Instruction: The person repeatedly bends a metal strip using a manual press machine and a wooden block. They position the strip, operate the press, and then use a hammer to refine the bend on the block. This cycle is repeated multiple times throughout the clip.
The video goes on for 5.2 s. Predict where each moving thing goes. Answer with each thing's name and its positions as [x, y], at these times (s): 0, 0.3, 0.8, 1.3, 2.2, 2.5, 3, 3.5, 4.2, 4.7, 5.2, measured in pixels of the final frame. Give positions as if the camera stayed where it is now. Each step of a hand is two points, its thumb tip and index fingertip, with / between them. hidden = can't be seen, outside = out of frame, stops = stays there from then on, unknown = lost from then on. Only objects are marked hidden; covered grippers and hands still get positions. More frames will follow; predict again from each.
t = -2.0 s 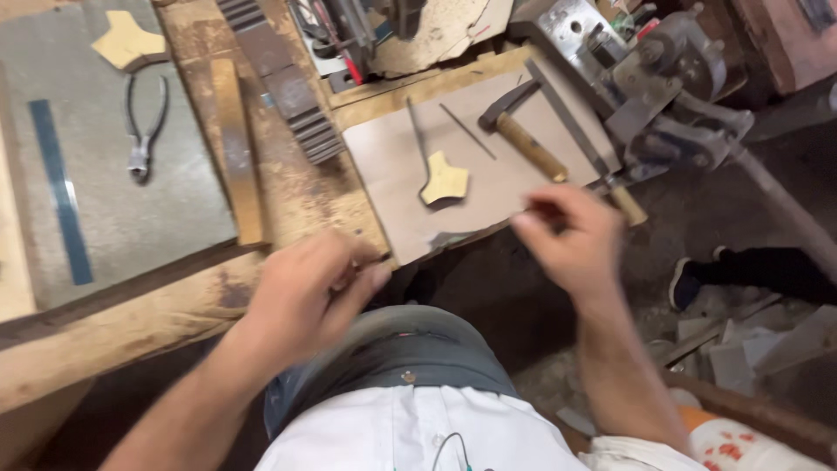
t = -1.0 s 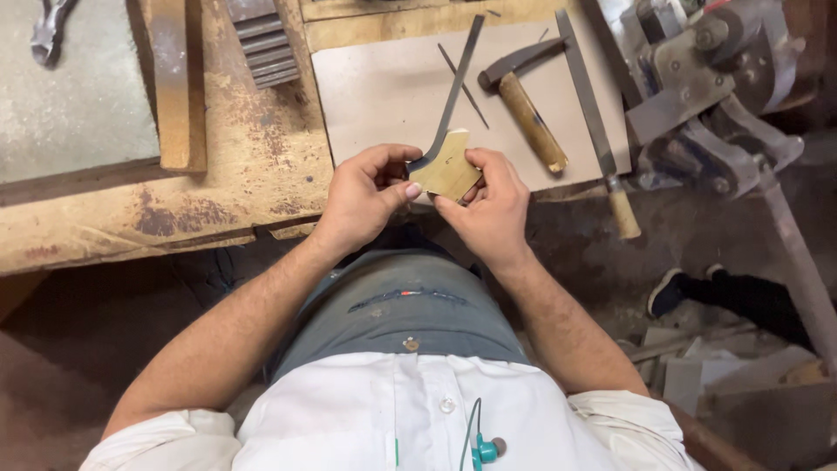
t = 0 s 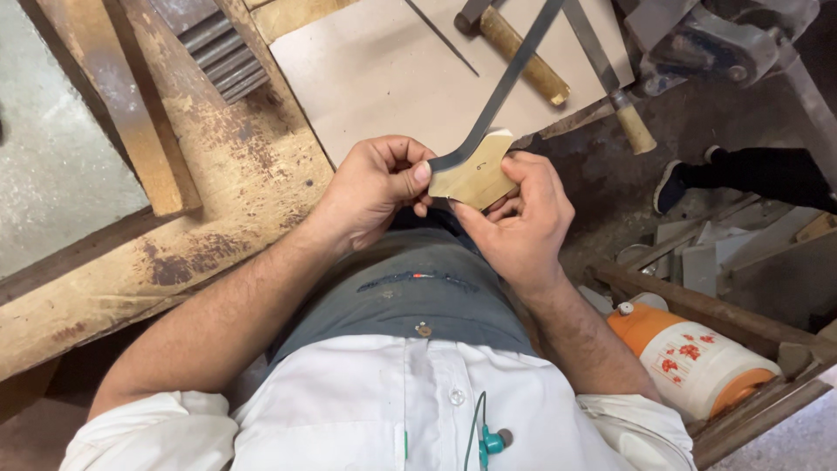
bent blue steel strip: [494, 102] [477, 66] outside outside outside outside outside outside [447, 75] [506, 108] [511, 112]
Y-shaped wooden block: [476, 174] [486, 169] [436, 194] [436, 194] [436, 194] [436, 194] [436, 194] [436, 194] [487, 165] [509, 178] [512, 184]
long steel press lever: [813, 107] [813, 107] [813, 107] [829, 295] [763, 315] [776, 313] [803, 309] outside stops
left hand: [433, 168]/[432, 172] [423, 150]/[413, 152] [488, 64]/[466, 54] outside outside outside outside [553, 31]/[509, 34] [379, 148]/[387, 159] [443, 182]/[438, 176] [449, 187]/[436, 185]
right hand: [459, 202]/[501, 165] [454, 192]/[495, 151] [672, 197]/[728, 172] [805, 354]/outside [777, 367]/[806, 362] [783, 357]/[812, 371] [805, 352]/[821, 369] [711, 243]/[778, 214] [470, 199]/[503, 149] [473, 211]/[518, 157] [474, 218]/[515, 164]

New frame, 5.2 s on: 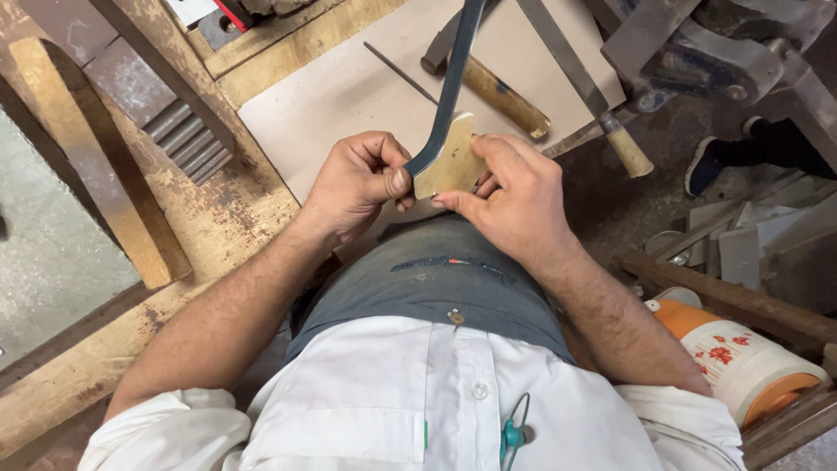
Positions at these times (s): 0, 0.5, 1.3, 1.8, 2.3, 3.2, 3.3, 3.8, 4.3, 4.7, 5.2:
bent blue steel strip: [450, 92] [412, 116] [97, 156] [137, 40] [147, 25] outside outside outside [98, 13] outside [81, 213]
Y-shaped wooden block: [451, 162] [427, 177] [107, 178] [69, 82] [59, 77] outside outside outside [37, 90] outside [126, 331]
wooden-handled hammer: [492, 89] [492, 89] [480, 74] [496, 61] [144, 80] [91, 64] [75, 69] [86, 81] [249, 124] [476, 68] [465, 123]
left hand: [408, 174]/[400, 174] [409, 230]/[409, 119] [198, 198]/[103, 123] [206, 86]/[117, 5] [226, 74]/outside [204, 71]/outside [202, 71]/outside [206, 72]/outside [212, 85]/[103, 12] [156, 169]/[63, 65] [227, 299]/[162, 203]
right hand: [436, 203]/[470, 145] [437, 202]/[446, 143] [506, 105]/[528, 66] [512, 105]/[523, 71] [263, 169]/[252, 59] [232, 143]/[174, 49] [215, 141]/[144, 40] [221, 152]/[154, 51] [321, 184]/[305, 89] [497, 108]/[501, 58] [485, 406]/[457, 344]

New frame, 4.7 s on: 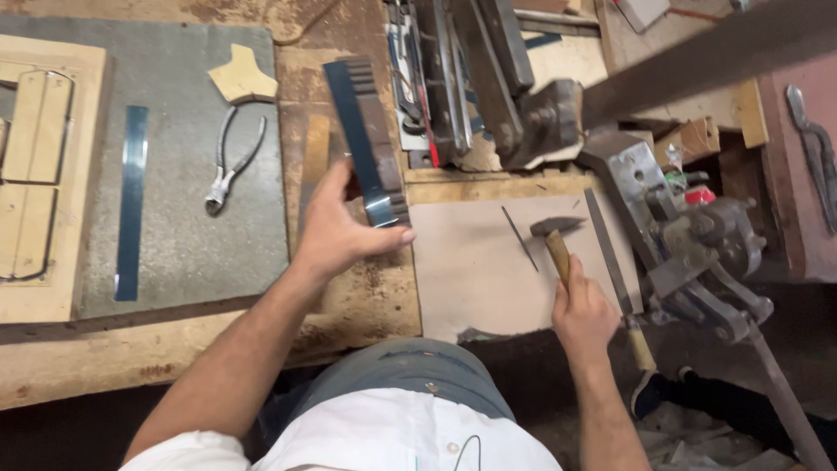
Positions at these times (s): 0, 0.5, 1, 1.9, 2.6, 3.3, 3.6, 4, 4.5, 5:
bent blue steel strip: [358, 147] [353, 239] [370, 273] [407, 273] [509, 276] [509, 252] [498, 250] [502, 246] [505, 229] [578, 220]
Y-shaped wooden block: [390, 209] [425, 319] [462, 354] [492, 349] [580, 345] [572, 306] [568, 301] [574, 296] [569, 291] [531, 286]
left hand: [410, 235]/[372, 162] [408, 328]/[376, 252] [437, 361]/[393, 282] [460, 359]/[419, 278] [503, 351]/[507, 279] [489, 307]/[490, 289] [485, 314]/[489, 291] [490, 307]/[493, 292] [480, 290]/[480, 266] [532, 250]/[532, 225]
right hand: [558, 282]/[572, 255] [599, 443]/[579, 401] outside/[705, 439] outside/[755, 428] [496, 357]/[522, 296] [513, 328]/[546, 288] [499, 330]/[548, 283] [506, 317]/[552, 279] [501, 321]/[533, 287] [608, 334]/[642, 324]

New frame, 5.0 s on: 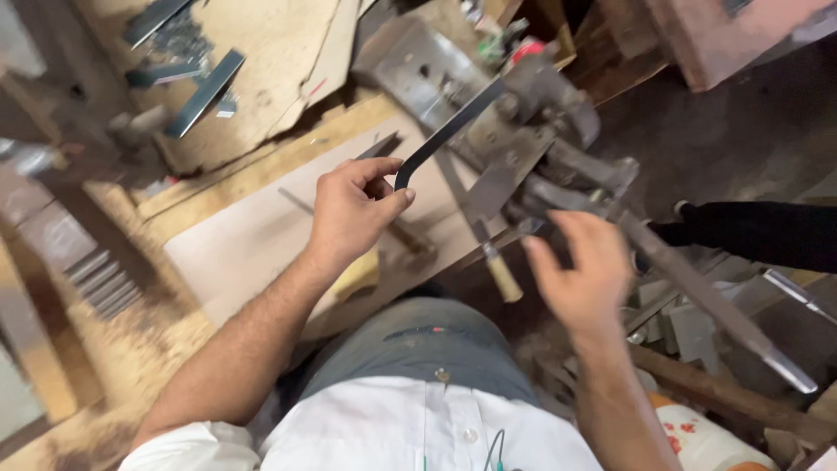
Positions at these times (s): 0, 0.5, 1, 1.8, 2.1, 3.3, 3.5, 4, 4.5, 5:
bent blue steel strip: [442, 136] [446, 75] [459, 74] [455, 79] [459, 59] [355, 241] [368, 242] [389, 235] [367, 263] [378, 308]
Y-shaped wooden block: [357, 272] [357, 272] [357, 272] [357, 272] [357, 272] [369, 304] [374, 307] [396, 303] [400, 314] [402, 324]
long steel press lever: [713, 301] [715, 336] [718, 342] [721, 349] [718, 338] [653, 320] stops
left hand: [407, 197]/[396, 168] [417, 127]/[415, 104] [423, 129]/[423, 102] [427, 128]/[428, 100] [433, 125]/[433, 92] [337, 303]/[347, 286] [347, 303]/[358, 284] [377, 298]/[381, 284] [372, 277]/[361, 268] [345, 312]/[360, 300]
right hand: [528, 247]/[556, 221] [641, 306]/[667, 304] [660, 330]/[676, 320] [647, 328]/[666, 313] [651, 323]/[674, 314] [380, 323]/[396, 269] [377, 327]/[397, 270] [373, 328]/[411, 270] [396, 328]/[409, 278] [417, 340]/[404, 291]

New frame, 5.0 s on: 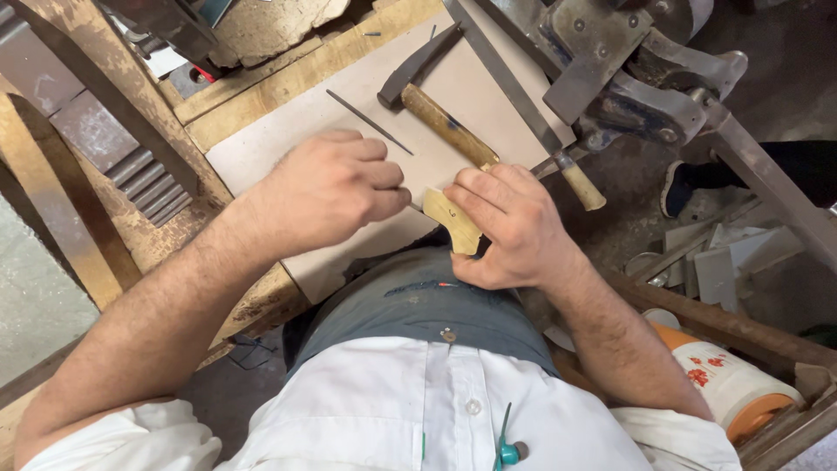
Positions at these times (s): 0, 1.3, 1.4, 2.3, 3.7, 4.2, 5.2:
bent blue steel strip: [418, 209] [472, 99] [471, 89] outside outside outside [400, 182]
Y-shaped wooden block: [452, 220] [406, 219] stops
long steel press lever: [782, 190] [782, 190] outside [788, 338] [774, 328] [763, 335] [738, 200]
left hand: [382, 212]/[399, 200] [371, 152]/[414, 135] [403, 107]/[442, 89] [427, 33]/[456, 1] [438, 28]/[477, 4] [434, 28]/[474, 3] [311, 218]/[340, 204]
right hand: [460, 247]/[449, 190] [631, 184]/[691, 143] [672, 204]/[737, 165] [681, 275]/[695, 270] [700, 299]/[699, 288] [676, 287]/[683, 277] [572, 221]/[595, 208]

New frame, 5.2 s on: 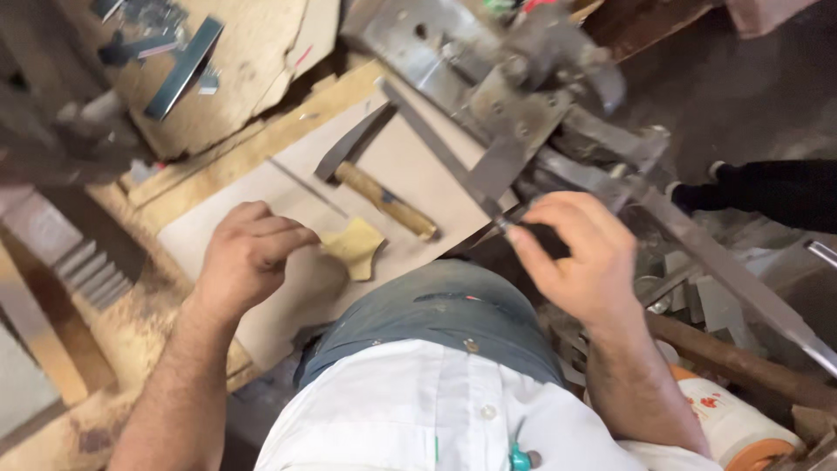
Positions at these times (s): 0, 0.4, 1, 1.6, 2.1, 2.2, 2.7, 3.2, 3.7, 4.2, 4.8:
bent blue steel strip: [366, 211] [344, 269] [350, 211] [352, 212] [355, 210] [357, 214] [340, 126] [438, 7] [435, 8] [436, 17] [448, 24]
Y-shaped wooden block: [354, 246] [339, 247] [342, 260] [327, 267] [327, 276] [332, 278] [339, 255] stops
long steel press lever: [739, 281] [739, 281] [739, 281] [739, 281] [739, 281] [739, 281] [739, 281] [730, 274] [761, 284] [743, 283] [762, 290]
left hand: [286, 252]/[311, 237] [310, 258]/[319, 242] [355, 282]/[349, 250] [355, 284]/[356, 251] [352, 260]/[354, 250] [351, 261]/[350, 250] [334, 174]/[330, 162] [409, 60]/[414, 57] [410, 55]/[412, 60] [410, 58]/[411, 61] [414, 56]/[419, 57]
right hand: [516, 229]/[533, 215] [417, 238]/[378, 216] [372, 275]/[362, 233] [377, 275]/[366, 232] [377, 286]/[370, 235] [377, 291]/[374, 237] [405, 254]/[412, 206] [644, 243]/[683, 241] [665, 266]/[702, 275] [664, 276]/[682, 278] [667, 270]/[684, 275]

